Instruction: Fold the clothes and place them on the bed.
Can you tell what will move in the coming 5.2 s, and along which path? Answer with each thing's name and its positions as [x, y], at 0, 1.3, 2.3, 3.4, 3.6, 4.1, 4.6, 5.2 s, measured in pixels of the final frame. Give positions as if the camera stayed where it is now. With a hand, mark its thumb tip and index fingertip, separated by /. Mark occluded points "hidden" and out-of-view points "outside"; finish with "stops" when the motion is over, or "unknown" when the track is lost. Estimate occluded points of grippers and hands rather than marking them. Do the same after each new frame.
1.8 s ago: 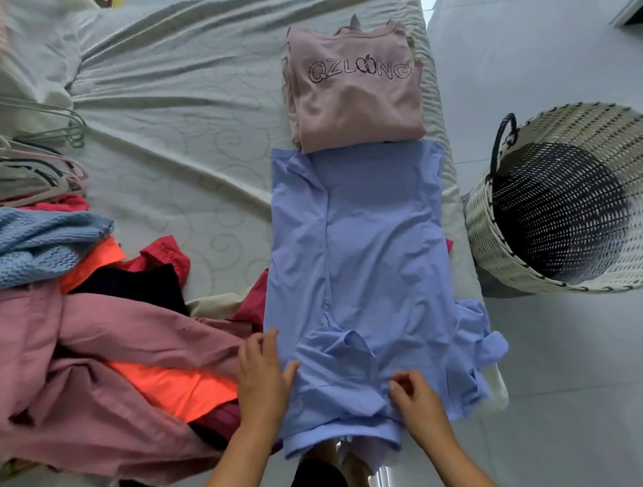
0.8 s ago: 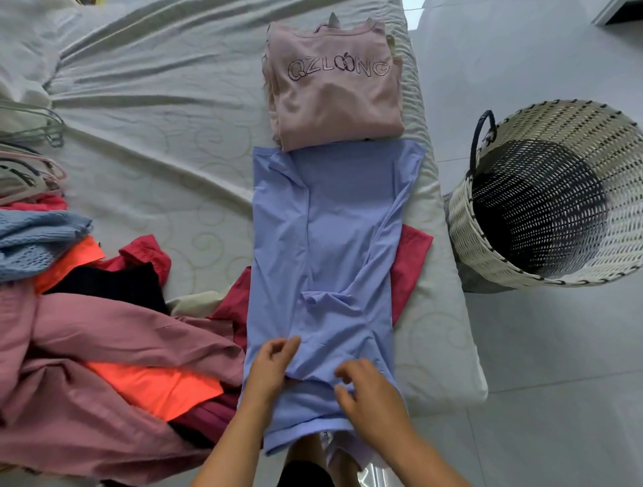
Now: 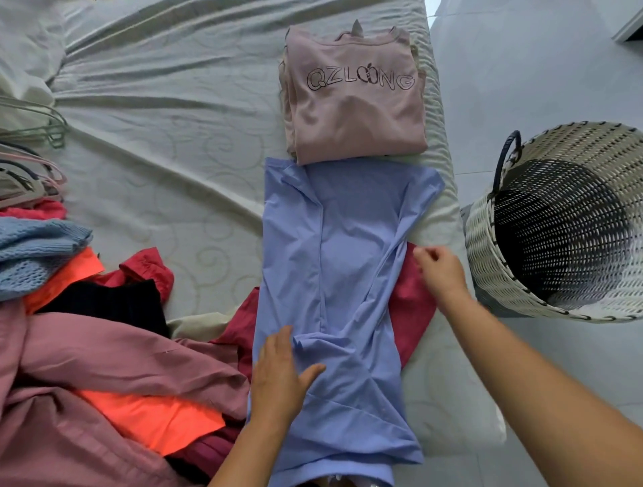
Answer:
lavender polo shirt: [337, 316] [326, 318] [325, 360] [321, 226] [322, 237] [328, 276] [327, 279] [328, 272]
left hand: [322, 354]/[293, 320] [294, 369]/[276, 341] [263, 400]/[248, 384] [255, 166]/[265, 181] [277, 244]/[257, 250] [283, 308]/[271, 303] [317, 244]/[312, 211] [266, 252]/[262, 256]
right hand: [414, 244]/[412, 252] [378, 376]/[392, 367] [407, 405]/[402, 382] [396, 179]/[392, 184] [378, 240]/[387, 246] [389, 327]/[396, 333] [369, 208]/[380, 213] [389, 221]/[405, 219]

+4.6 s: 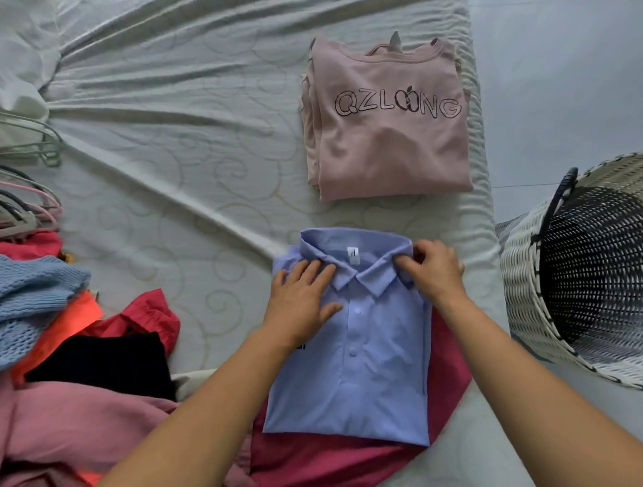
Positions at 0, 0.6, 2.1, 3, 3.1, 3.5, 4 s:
lavender polo shirt: [352, 341] [354, 333] [368, 300] [388, 119] [389, 118] [391, 110] [390, 127]
left hand: [340, 296]/[334, 255] [282, 298]/[278, 304] [305, 282]/[317, 278] [336, 159]/[322, 167] [337, 160]/[324, 165] [373, 181]/[363, 112] [332, 232]/[305, 189]
right hand: [399, 253]/[411, 258] [422, 269]/[439, 267] [433, 291]/[415, 278] [438, 140]/[449, 139] [445, 142]/[463, 129] [425, 139]/[421, 122] [428, 201]/[419, 183]

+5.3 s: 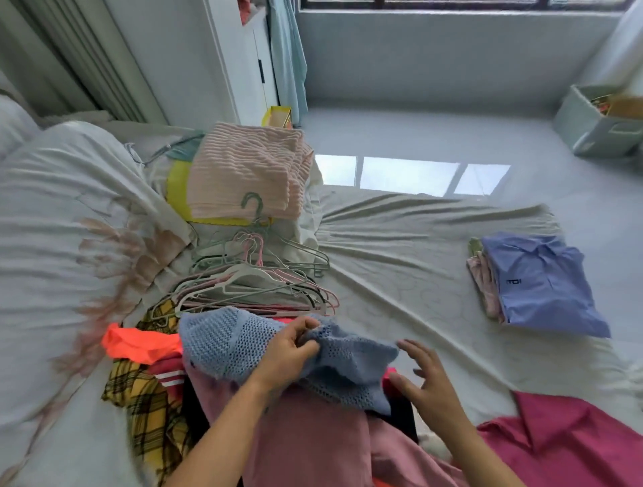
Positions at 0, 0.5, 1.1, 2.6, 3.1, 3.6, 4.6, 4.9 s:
blue open-knit sweater: [291, 356] [399, 316] [567, 303] [636, 274] [541, 450] [524, 465] [521, 459] [528, 467]
left hand: [324, 345]/[330, 335] [378, 331]/[384, 271] [479, 310]/[455, 280] outside outside [492, 460]/[510, 465] [432, 396]/[419, 395] [450, 467]/[422, 439]
right hand: [385, 377]/[389, 343] [481, 231]/[476, 234] outside outside outside outside [580, 431]/[580, 413] [567, 458]/[554, 439]

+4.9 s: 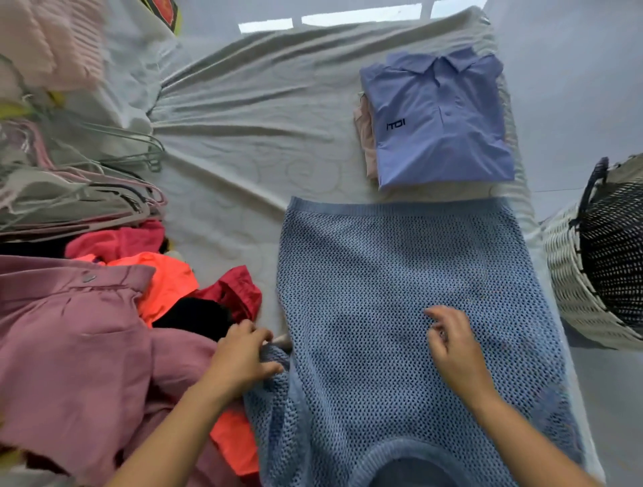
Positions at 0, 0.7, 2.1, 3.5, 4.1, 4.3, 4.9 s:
blue open-knit sweater: [412, 341] [437, 370] [449, 347] [411, 356] [401, 350] [400, 350] [414, 365]
left hand: [284, 368]/[268, 341] [395, 469]/[391, 440] [404, 352]/[385, 305] [389, 390]/[384, 385] [368, 429]/[352, 414] [362, 422]/[343, 396] [360, 391]/[345, 388]
right hand: [424, 334]/[417, 315] [379, 372]/[348, 394] [458, 424]/[467, 426] [444, 316]/[448, 316] [437, 324]/[452, 310] [448, 398]/[472, 394] [486, 386]/[478, 393]

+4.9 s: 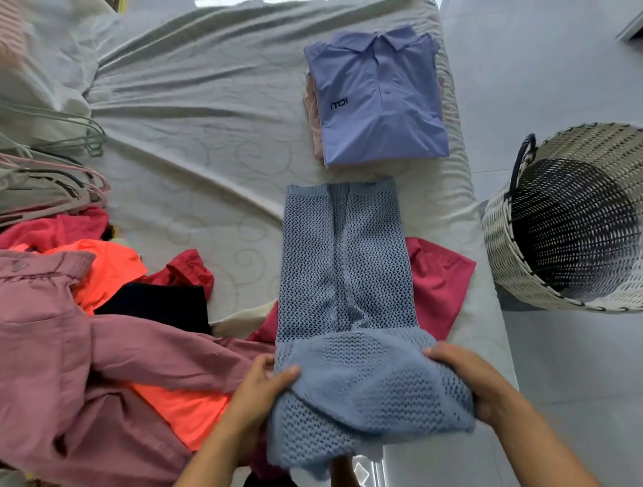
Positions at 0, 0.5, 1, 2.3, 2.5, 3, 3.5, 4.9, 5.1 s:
blue open-knit sweater: [354, 331] [343, 242] [343, 242] [397, 95] [392, 60] [379, 83] [374, 81] stops
dusty pink trousers: [75, 372] [75, 372] [75, 372] [75, 372] [75, 372] [75, 372] [75, 372] outside outside
left hand: [304, 360]/[293, 359] [292, 244]/[279, 236] [295, 209]/[273, 209] [337, 96]/[331, 76] [338, 50]/[317, 45] [363, 124]/[345, 102] [249, 207]/[245, 201] outside unknown
right hand: [419, 346]/[412, 352] [400, 241]/[398, 238] [390, 216]/[412, 211] [463, 64]/[453, 79] [439, 36]/[455, 36] [403, 96]/[406, 80] [373, 194]/[374, 177] unknown

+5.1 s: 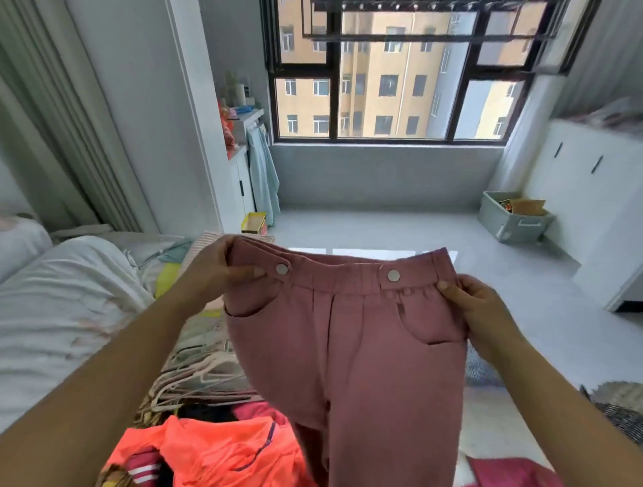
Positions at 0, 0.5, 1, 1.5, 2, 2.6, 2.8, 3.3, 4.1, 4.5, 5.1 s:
dusty pink trousers: [357, 362] [454, 260] [477, 230] [471, 242] [468, 230] [459, 229] [454, 225] [435, 167] outside outside [422, 447]
left hand: [268, 282]/[257, 257] [386, 76]/[373, 57] [469, 3]/outside [576, 77]/[601, 44] [385, 212]/[379, 234] [361, 202]/[360, 199] [366, 207]/[363, 196] [348, 133]/[344, 126] outside outside outside
right hand: [430, 290]/[424, 291] [642, 109]/[612, 117] outside [598, 17]/[577, 32] outside outside outside outside outside [586, 395]/[532, 367] [451, 478]/[451, 474]

